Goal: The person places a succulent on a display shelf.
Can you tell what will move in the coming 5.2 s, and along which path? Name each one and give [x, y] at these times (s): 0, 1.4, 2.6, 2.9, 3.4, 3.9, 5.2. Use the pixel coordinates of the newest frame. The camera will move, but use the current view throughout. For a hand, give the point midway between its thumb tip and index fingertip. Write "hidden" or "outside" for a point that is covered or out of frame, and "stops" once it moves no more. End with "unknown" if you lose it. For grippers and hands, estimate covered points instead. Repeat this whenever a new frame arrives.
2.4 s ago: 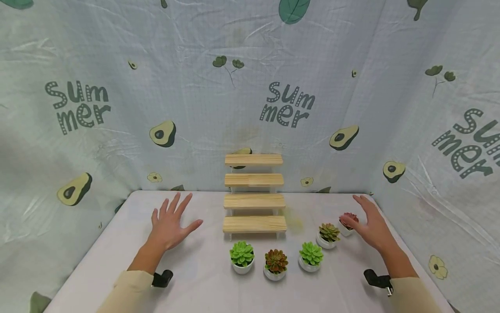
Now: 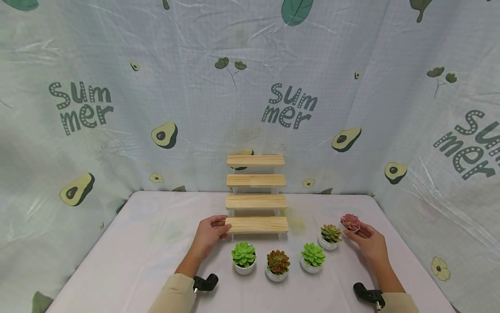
pink succulent in square white pot: [350, 225] [306, 183] [259, 160] [251, 156] [243, 153] [240, 151] [239, 150]
right hand: [347, 227] [305, 184] [258, 160] [251, 155] [243, 151] [239, 150] [265, 162]

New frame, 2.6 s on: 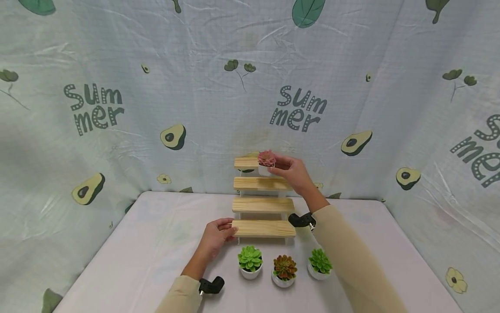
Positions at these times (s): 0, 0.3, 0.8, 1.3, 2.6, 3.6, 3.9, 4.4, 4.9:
pink succulent in square white pot: [266, 163] [259, 158] [250, 155] [247, 153] stops
right hand: [266, 163] [259, 158] [250, 154] [247, 152] [272, 165] [330, 219] [339, 224] [336, 236] [334, 239]

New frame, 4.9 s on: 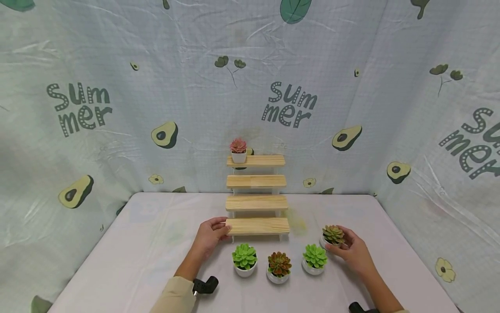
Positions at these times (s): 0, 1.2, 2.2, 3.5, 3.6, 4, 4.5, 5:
olive-green succulent in round white pot: [333, 237] [328, 228] [308, 193] [289, 161] [286, 160] [281, 155] [275, 153] [273, 151]
right hand: [327, 235] [322, 226] [303, 195] [285, 163] [283, 162] [279, 155] [274, 152] [272, 151]

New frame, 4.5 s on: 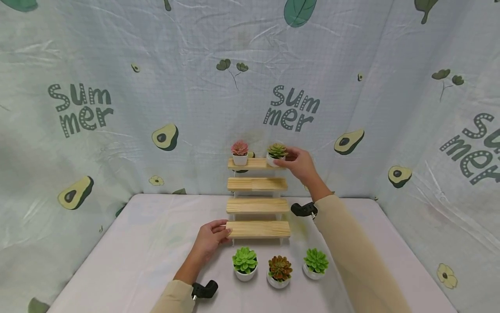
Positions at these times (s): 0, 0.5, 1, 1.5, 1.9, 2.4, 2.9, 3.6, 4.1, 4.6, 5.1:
bright green succulent in round white pot: [315, 263] [315, 263] [315, 263] [315, 263] [315, 263] [315, 263] [315, 263] [315, 263] [314, 262] [309, 257] [305, 242]
right hand: [275, 154] [273, 153] [272, 153] [277, 155] [288, 171] [299, 207] [306, 245] [310, 262] [309, 262] [303, 256] [301, 242]

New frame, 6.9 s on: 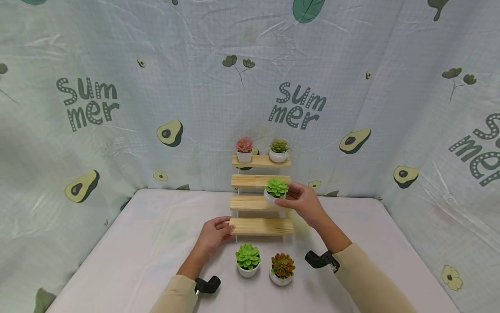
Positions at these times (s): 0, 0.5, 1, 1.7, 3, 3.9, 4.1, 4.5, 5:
bright green succulent in round white pot: [276, 191] [261, 184] [254, 175] [247, 172] stops
right hand: [272, 193] [258, 185] [250, 176] [245, 174] [252, 180] [269, 211] [273, 221] [277, 238] [277, 254]

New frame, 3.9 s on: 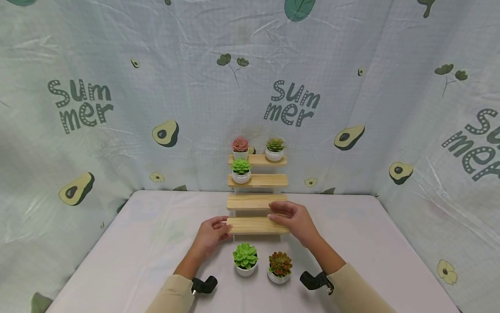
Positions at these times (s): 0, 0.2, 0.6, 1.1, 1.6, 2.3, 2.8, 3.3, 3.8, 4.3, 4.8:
red-brown succulent in round white pot: [280, 267] [280, 267] [280, 267] [280, 267] [279, 267] [279, 267] [279, 264] [279, 249] [280, 229] [282, 214] [281, 200]
right hand: [266, 211] [270, 220] [274, 237] [274, 254] [273, 263] [275, 267] [273, 265] [273, 251] [276, 230] [277, 215] [277, 201]

